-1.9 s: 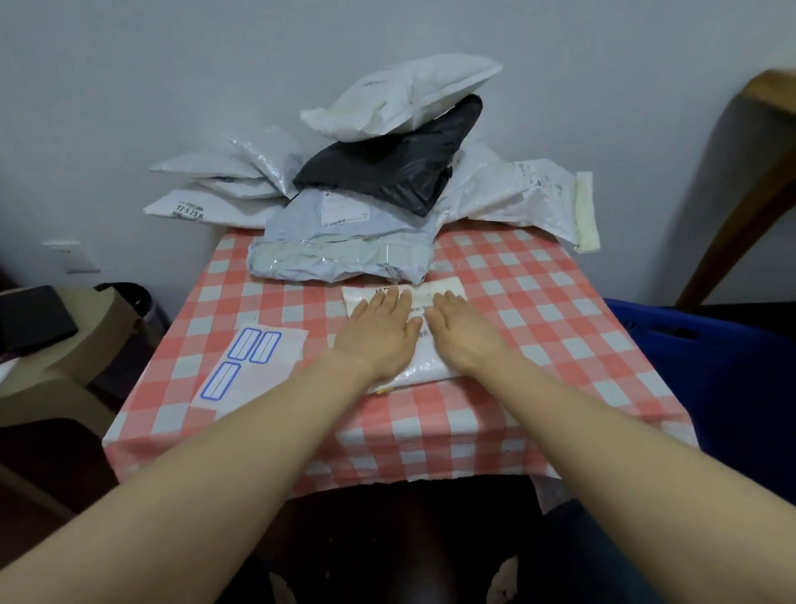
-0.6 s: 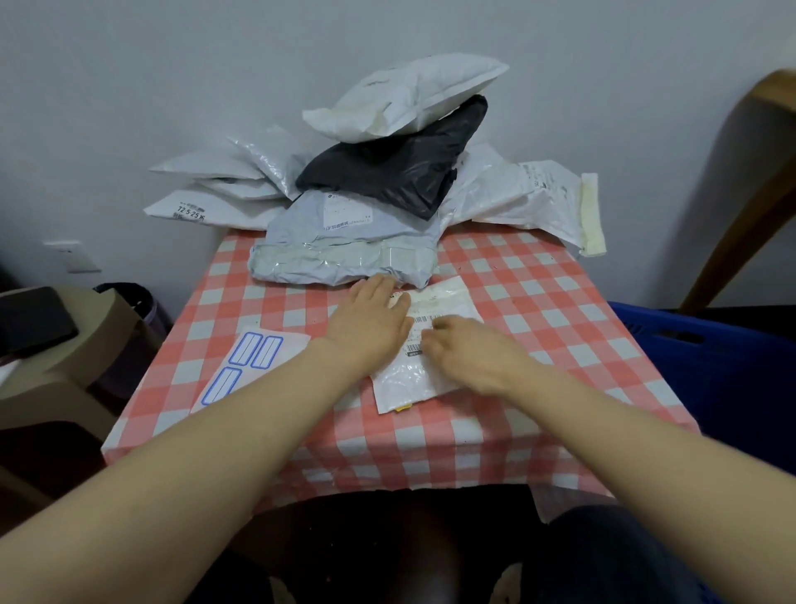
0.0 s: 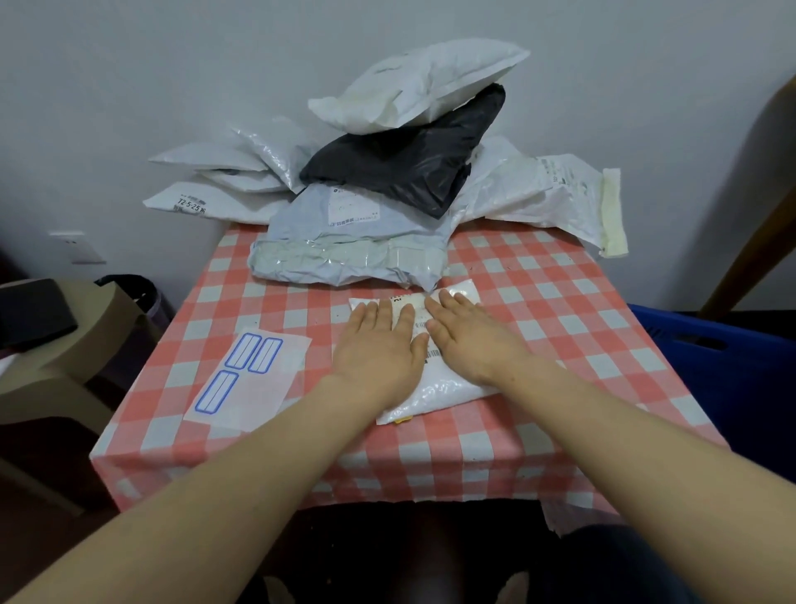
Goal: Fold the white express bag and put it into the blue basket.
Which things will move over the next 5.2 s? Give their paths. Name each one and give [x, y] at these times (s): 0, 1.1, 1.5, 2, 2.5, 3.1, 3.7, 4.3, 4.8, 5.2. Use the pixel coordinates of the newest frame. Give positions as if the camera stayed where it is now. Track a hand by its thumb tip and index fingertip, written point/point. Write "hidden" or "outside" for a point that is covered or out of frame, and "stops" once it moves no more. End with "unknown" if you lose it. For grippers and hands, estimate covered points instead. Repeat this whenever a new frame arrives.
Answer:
small white express bag: [423, 350] [424, 352] [437, 349] [448, 349] [442, 350] [441, 353] [435, 347] [433, 346] [438, 351] [444, 349]
left hand: [422, 330]/[407, 296] [421, 333]/[403, 298] [424, 318]/[408, 297] [453, 408]/[447, 351] [448, 399]/[447, 348] [443, 361]/[433, 306] [439, 359]/[429, 315] [441, 357]/[428, 314] [436, 357]/[428, 316] [444, 354]/[440, 313]
right hand: [431, 319]/[429, 293] [431, 322]/[431, 296] [450, 307]/[438, 282] [452, 446]/[442, 366] [448, 452]/[439, 364] [455, 320]/[447, 298] [442, 340]/[441, 309] [441, 339]/[439, 312] [452, 323]/[451, 296] [438, 370]/[450, 322]

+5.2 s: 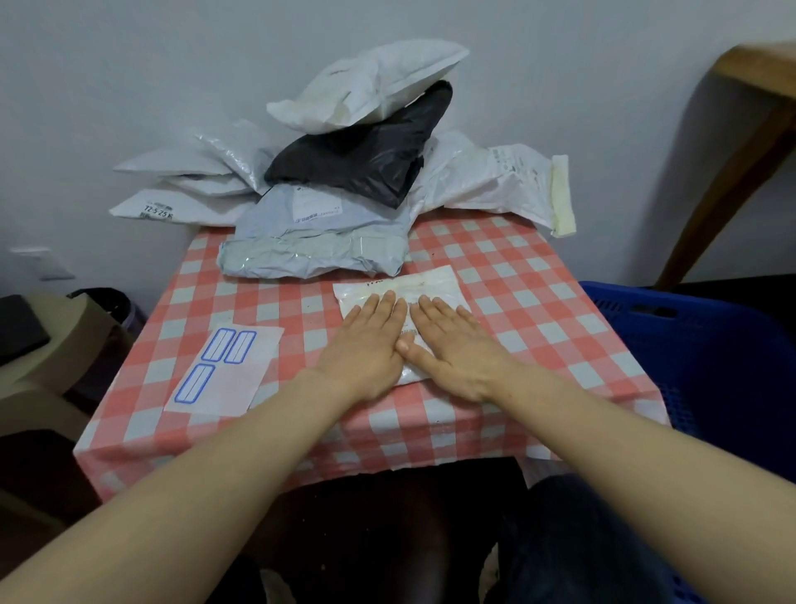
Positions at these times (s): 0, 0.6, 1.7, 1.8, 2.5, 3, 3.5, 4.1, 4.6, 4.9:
small white express bag: [403, 324] [410, 320] [789, 474] [766, 491] [671, 536] [671, 546] [682, 551] stops
large white express bag with yellow sticker: [369, 85] [369, 85] [369, 85] [369, 85] [369, 85] [369, 85] [369, 85] [369, 85] [369, 85] [383, 111]
left hand: [407, 331]/[403, 295] [406, 334]/[376, 295] outside outside unknown
right hand: [401, 345]/[413, 303] [461, 322]/[472, 326] outside outside [712, 549]/[711, 553] [700, 544]/[714, 550] [781, 433]/[777, 432] [535, 255]/[531, 232] [399, 134]/[404, 155] [367, 87]/[381, 110]

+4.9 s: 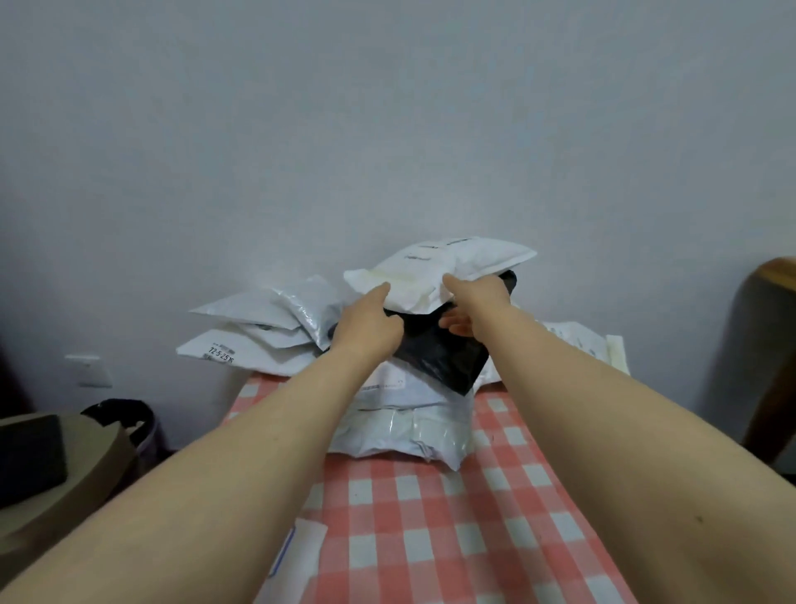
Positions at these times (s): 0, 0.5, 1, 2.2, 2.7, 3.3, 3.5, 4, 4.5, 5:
large white express bag with yellow sticker: [435, 270] [439, 229] [489, 359] [454, 514] [449, 513] [447, 523] [448, 523] [464, 470] [482, 450] [473, 443]
left hand: [390, 319]/[385, 280] [378, 325]/[377, 276] [477, 337]/[497, 191] [453, 453]/[426, 447] [375, 465]/[366, 462] outside/[449, 598] outside/[450, 580] [476, 555]/[462, 546] [504, 549]/[490, 522] [484, 530]/[469, 509]
right hand: [444, 280]/[455, 298] [467, 265]/[475, 260] [623, 310]/[619, 308] [513, 492]/[513, 460] [488, 511]/[489, 450] [508, 514]/[521, 536] [552, 552]/[532, 556] [547, 584]/[522, 573] [518, 536]/[485, 488] [515, 521]/[498, 491]

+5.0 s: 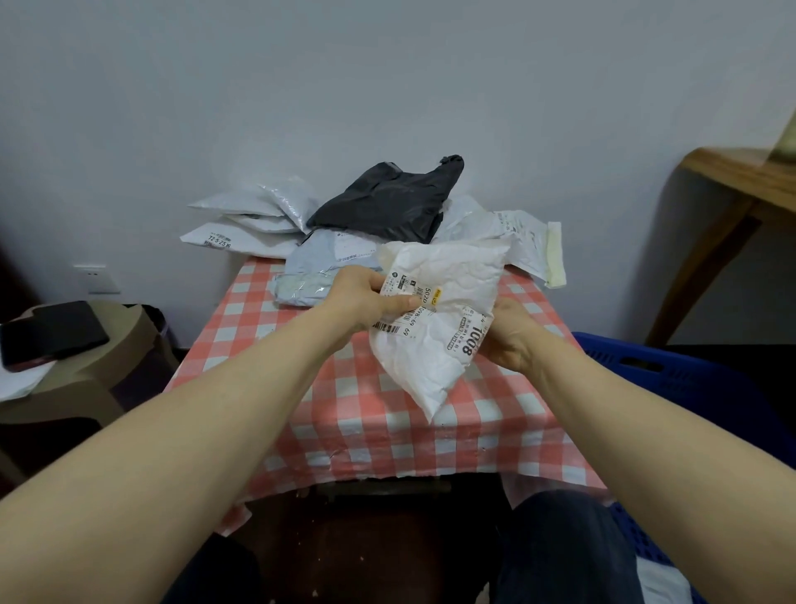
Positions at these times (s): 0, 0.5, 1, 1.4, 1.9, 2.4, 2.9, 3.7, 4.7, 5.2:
large white express bag with yellow sticker: [438, 315] [404, 354] [401, 359] [403, 339] [395, 361] [391, 362] [389, 358] [396, 352] [387, 342] [393, 353]
left hand: [418, 305]/[410, 299] [408, 346]/[406, 305] [385, 377]/[388, 339] [382, 333]/[390, 320] [380, 350]/[387, 330] [374, 356]/[375, 318] [373, 356]/[374, 310] [381, 368]/[370, 336] [357, 334]/[364, 335] [387, 386]/[381, 346]
right hand: [444, 314]/[436, 303] [426, 349]/[420, 311] [414, 386]/[413, 343] [415, 350]/[423, 325] [405, 350]/[403, 342] [402, 373]/[404, 348] [401, 364]/[392, 335] [409, 362]/[395, 324] [402, 343]/[389, 309] [420, 382]/[420, 352]

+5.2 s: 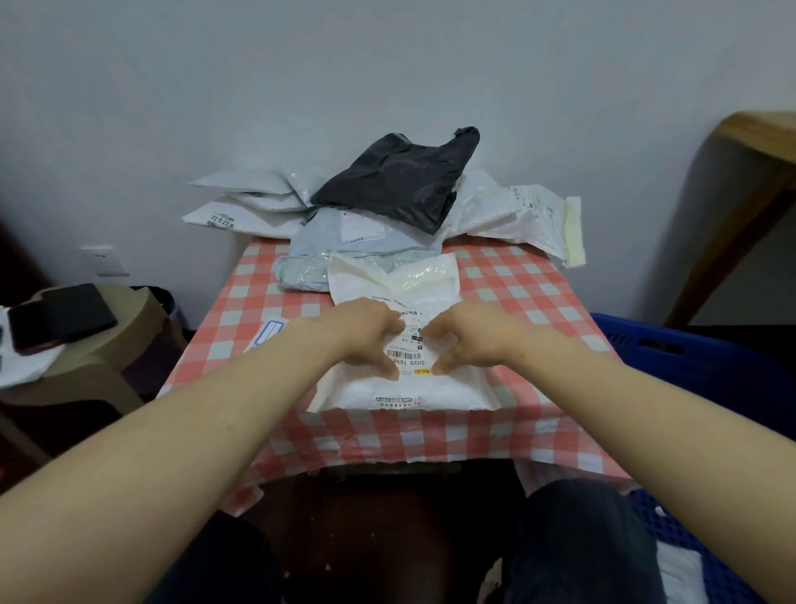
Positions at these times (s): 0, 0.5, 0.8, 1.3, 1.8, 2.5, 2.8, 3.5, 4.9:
left hand: [397, 373]/[390, 331] [395, 355]/[398, 333] [400, 347]/[392, 313] [385, 366]/[371, 335] [388, 357]/[376, 349] [400, 358]/[385, 316] [399, 356]/[387, 317] [393, 355]/[386, 309] [393, 350]/[378, 308]
right hand: [431, 369]/[431, 337] [428, 353]/[412, 324] [431, 330]/[424, 329] [385, 370]/[395, 344] [388, 378]/[404, 350] [389, 356]/[401, 328] [391, 352]/[408, 331] [396, 340]/[403, 305] [394, 349]/[404, 319]

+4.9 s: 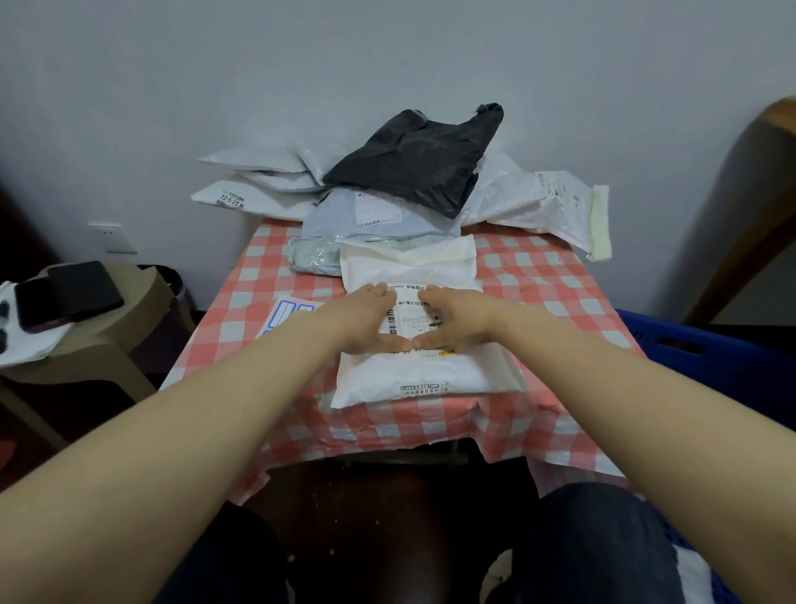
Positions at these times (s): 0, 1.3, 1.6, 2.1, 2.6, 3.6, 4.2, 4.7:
large white express bag with yellow sticker: [417, 325] [423, 337] [422, 341] [423, 343] [421, 345] [419, 349] [418, 354] [419, 356]
left hand: [409, 344]/[394, 299] [414, 358]/[412, 332] [415, 362]/[409, 332] [419, 335]/[401, 300] [417, 314]/[389, 264] [413, 318]/[386, 275] [396, 306]/[388, 277] [397, 307]/[391, 280]
right hand: [409, 343]/[421, 312] [427, 371]/[432, 340] [426, 378]/[428, 340] [434, 341]/[446, 312] [416, 332]/[432, 272] [415, 335]/[429, 285] [412, 313]/[409, 287] [409, 315]/[408, 290]

